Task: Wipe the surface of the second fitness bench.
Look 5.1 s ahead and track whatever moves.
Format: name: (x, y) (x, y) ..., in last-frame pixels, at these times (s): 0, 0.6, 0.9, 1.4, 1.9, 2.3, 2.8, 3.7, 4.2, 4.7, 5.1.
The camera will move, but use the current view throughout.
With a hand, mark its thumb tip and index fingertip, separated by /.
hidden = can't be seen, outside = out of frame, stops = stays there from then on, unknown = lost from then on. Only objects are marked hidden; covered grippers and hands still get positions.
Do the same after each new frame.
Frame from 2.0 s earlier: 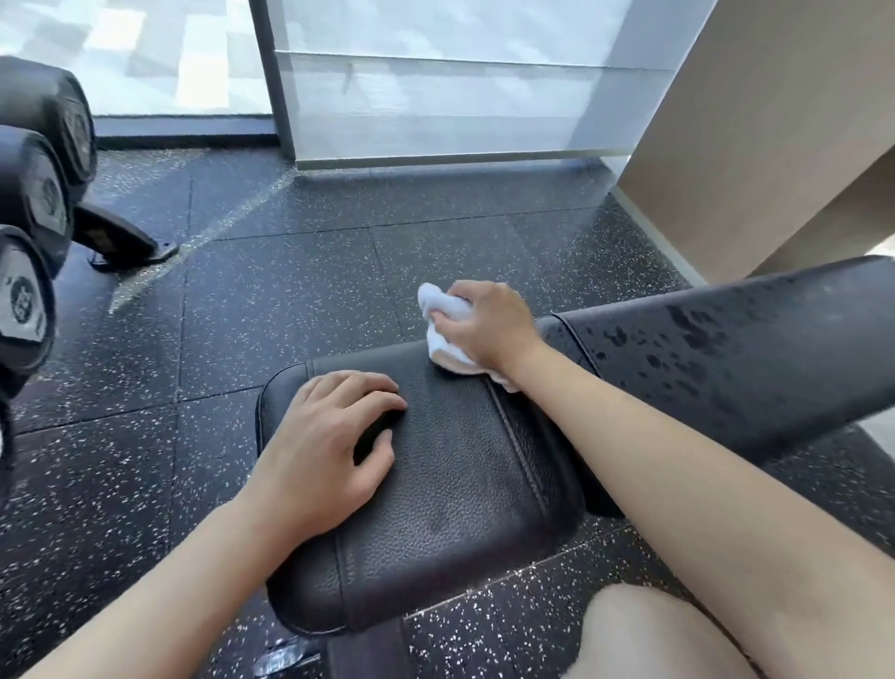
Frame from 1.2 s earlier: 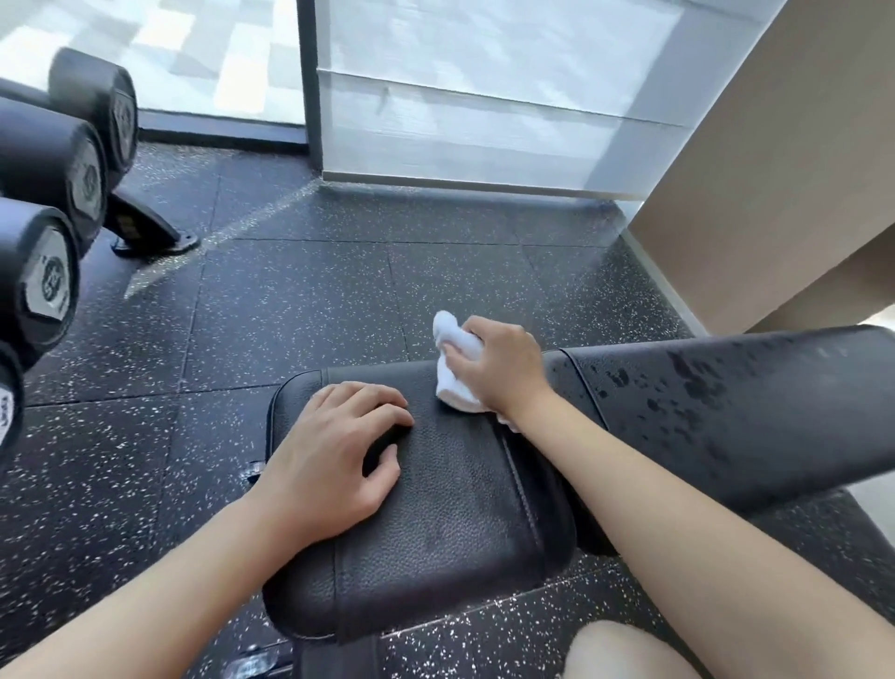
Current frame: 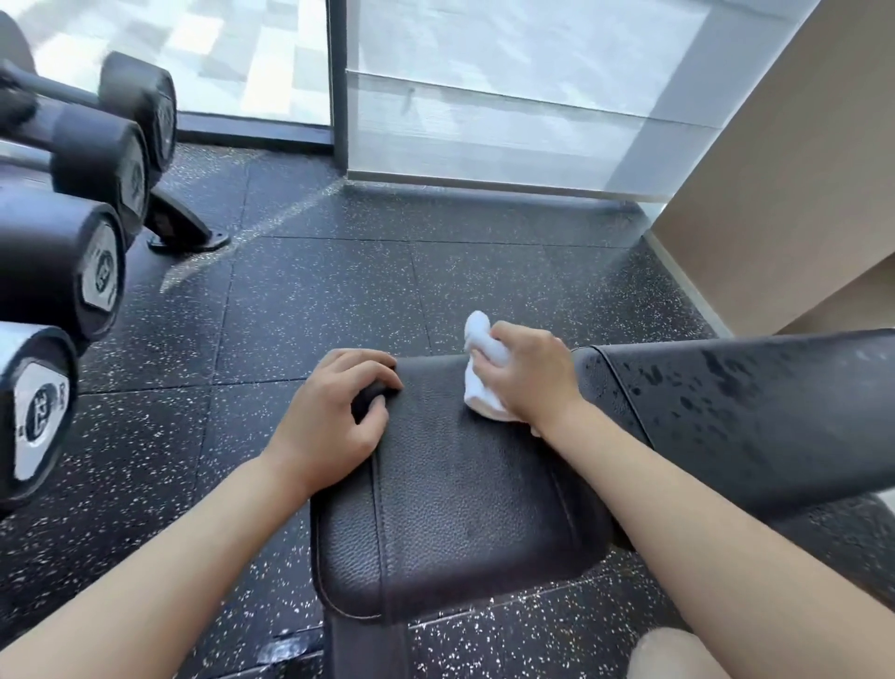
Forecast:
white cleaning cloth: (484, 367) (475, 369) (472, 483) (423, 496) (401, 514) (458, 424) (540, 408) (520, 367) (634, 472) (603, 429) (582, 369)
left hand: (380, 400)/(398, 392) (379, 398)/(395, 391) (377, 397)/(393, 390) (364, 382)/(374, 364) (363, 381)/(375, 364) (379, 380)/(391, 368) (476, 416)/(491, 397) (485, 400)/(496, 388) (577, 482)/(566, 450) stops
right hand: (476, 350)/(506, 360) (468, 353)/(492, 360) (459, 473)/(487, 476) (402, 491)/(437, 489) (381, 505)/(416, 501) (446, 413)/(463, 412) (530, 397)/(546, 404) (513, 352)/(535, 366) (630, 457)/(657, 463) (606, 416)/(610, 405) (581, 350)/(594, 353)

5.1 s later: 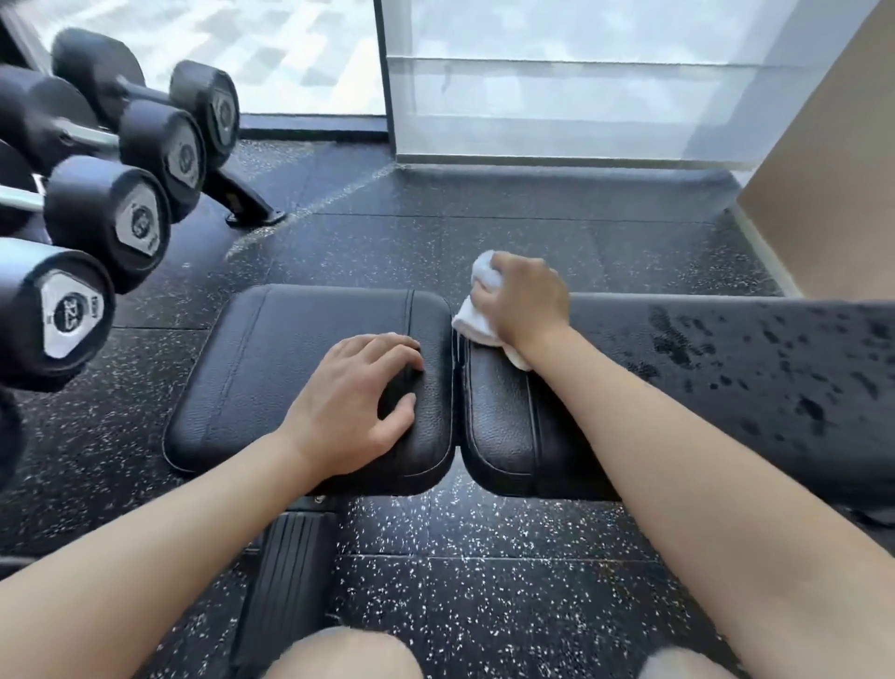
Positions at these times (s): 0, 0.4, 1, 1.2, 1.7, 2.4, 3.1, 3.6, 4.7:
white cleaning cloth: (481, 308) (493, 442) (444, 340) (416, 456) (400, 403) (543, 430) (520, 353) (562, 295) (560, 365)
left hand: (413, 399)/(421, 369) (436, 309)/(447, 306) (420, 284)/(436, 287) (429, 290)/(440, 296) (405, 279)/(411, 287) (458, 301)/(465, 290) (487, 322)/(499, 295) (500, 340)/(509, 323) (494, 331)/(502, 322)
right hand: (481, 288)/(493, 291) (485, 422)/(515, 435) (440, 330)/(463, 333) (407, 441)/(424, 443) (404, 382)/(421, 401) (533, 420)/(570, 426) (510, 338)/(542, 346) (553, 263)/(574, 280) (549, 346)/(586, 353)

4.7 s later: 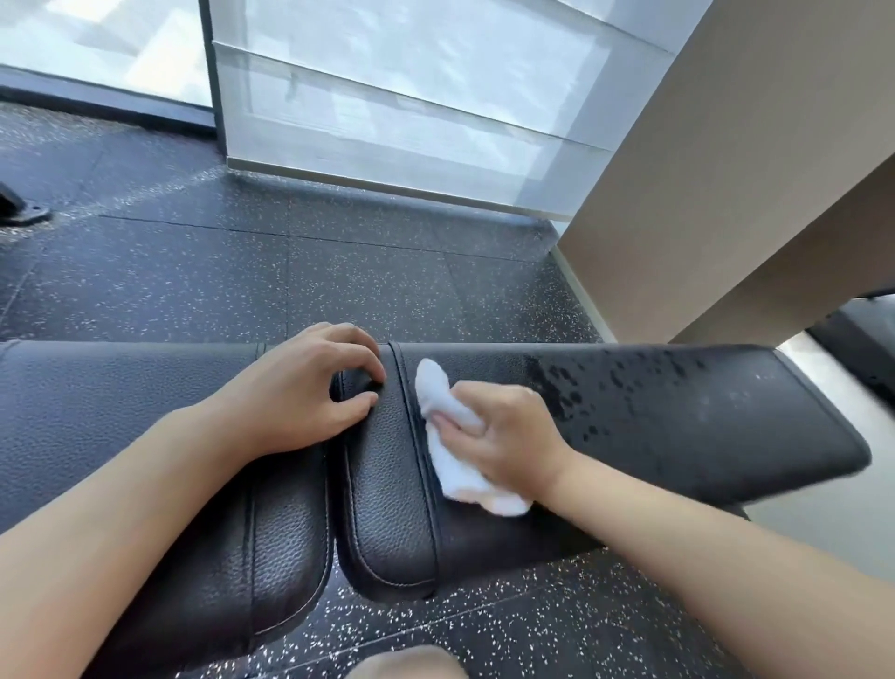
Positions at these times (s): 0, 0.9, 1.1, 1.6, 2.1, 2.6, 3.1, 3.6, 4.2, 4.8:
white cleaning cloth: (454, 437) (445, 434) (457, 433) (461, 430) (443, 467) (453, 515) (399, 469) (396, 404) (507, 406) (527, 407)
left hand: (376, 399)/(386, 388) (373, 390)/(376, 388) (371, 391)/(377, 387) (370, 393)/(377, 390) (368, 398)/(377, 393) (368, 397)/(373, 394) (345, 376)/(358, 370) (340, 376)/(355, 370) (360, 371)/(376, 364) (457, 377)/(473, 369)
right hand: (440, 413)/(482, 423) (467, 440)/(441, 411) (491, 459)/(443, 407) (485, 415)/(473, 405) (430, 458)/(454, 438) (430, 496)/(475, 497) (382, 446)/(425, 445) (372, 379)/(416, 383) (491, 377)/(521, 387) (516, 377)/(541, 389)

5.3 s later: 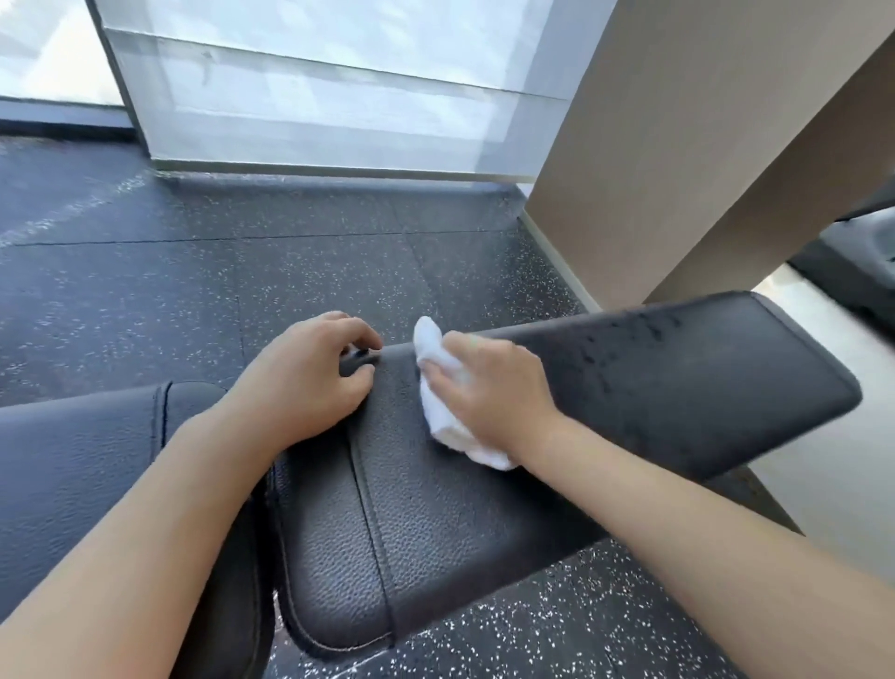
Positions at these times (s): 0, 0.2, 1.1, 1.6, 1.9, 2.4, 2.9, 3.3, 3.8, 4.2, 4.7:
white cleaning cloth: (445, 395) (494, 477) (465, 361) (583, 423) (475, 575) (641, 504) (493, 577) (615, 490) (503, 440) (563, 376) (555, 465)
left hand: (367, 368)/(384, 354) (380, 376)/(396, 363) (378, 370)/(387, 355) (434, 445)/(407, 387) (392, 442)/(421, 416) (415, 453)/(421, 441) (408, 448)/(420, 443) (446, 453)/(439, 432) (425, 442)/(432, 427) (432, 442)/(434, 426) (490, 431)/(490, 422)
right hand: (428, 360)/(452, 366) (470, 439)/(506, 450) (454, 331)/(462, 341) (567, 394)/(592, 400) (451, 550)/(447, 519) (622, 477)/(662, 488) (470, 564)/(496, 540) (593, 462)/(633, 464) (491, 407)/(506, 404) (547, 346)/(562, 357) (541, 431)/(553, 422)

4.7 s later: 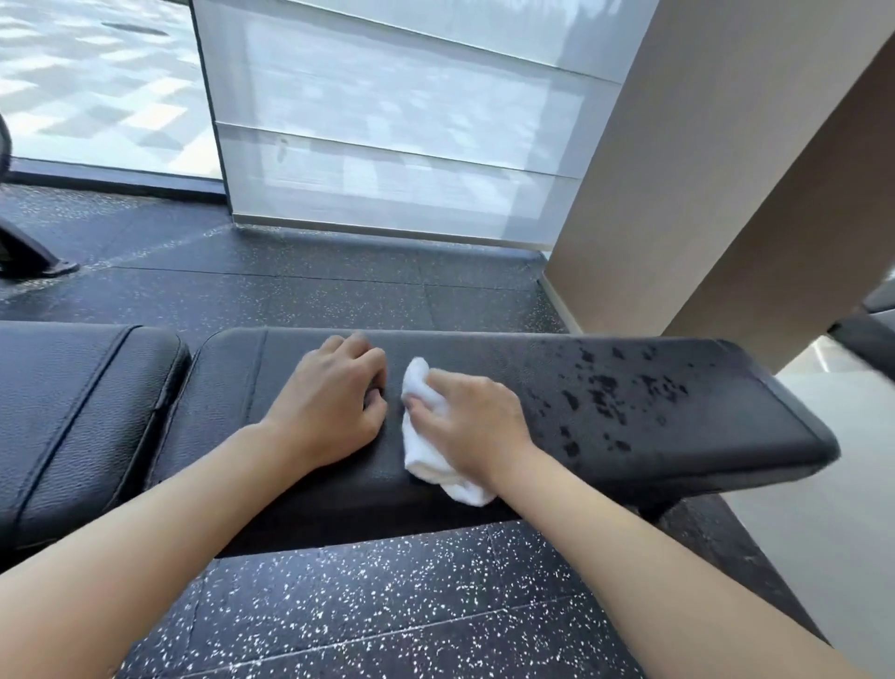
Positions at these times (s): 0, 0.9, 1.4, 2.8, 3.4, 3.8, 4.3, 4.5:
white cleaning cloth: (427, 434) (510, 349) (537, 411) (572, 410) (550, 456) (463, 452) (660, 439) (639, 453)
left hand: (373, 395)/(374, 387) (447, 399)/(442, 390) (448, 399)/(443, 388) (423, 386)/(434, 387) (425, 384)/(437, 391) (427, 387)/(440, 389) (453, 401)/(461, 399) (507, 411)/(513, 404)
right hand: (412, 398)/(433, 398) (511, 319)/(516, 334) (524, 381)/(543, 396) (556, 377)/(578, 398) (543, 428)/(571, 445) (460, 433)/(476, 420) (655, 407)/(676, 411) (632, 419)/(648, 424)

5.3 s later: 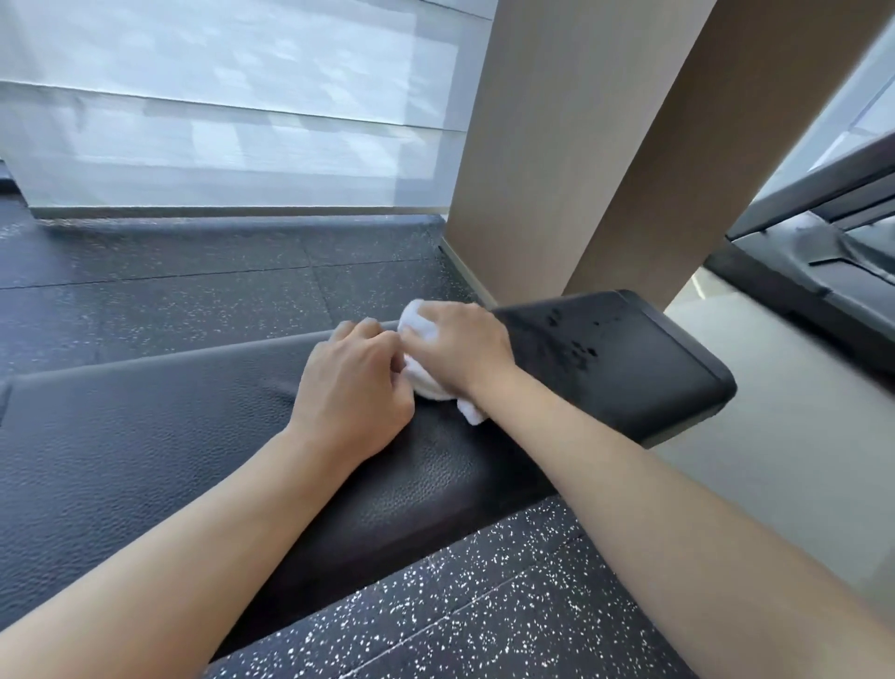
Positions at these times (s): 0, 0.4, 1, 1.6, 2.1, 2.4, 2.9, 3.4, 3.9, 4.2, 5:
white cleaning cloth: (424, 358) (526, 359) (531, 412) (495, 420) (383, 472) (578, 390) (380, 460) (581, 419) (537, 432) (584, 415) (601, 412)
left hand: (390, 375)/(391, 380) (381, 403)/(395, 397) (327, 414)/(340, 396) (315, 415)/(334, 400) (301, 409)/(336, 398) (321, 413)/(337, 397) (321, 411)/(338, 400) (403, 427)/(418, 409) (376, 416)/(392, 391) (387, 419)/(398, 391) (511, 356)/(517, 352)
right hand: (409, 326)/(420, 337) (522, 330)/(521, 346) (519, 372)/(523, 393) (485, 386)/(493, 392) (359, 443)/(388, 434) (575, 356)/(567, 365) (360, 432)/(382, 420) (578, 382)/(586, 388) (533, 403)/(536, 395) (586, 381)/(584, 383) (595, 374)/(608, 387)

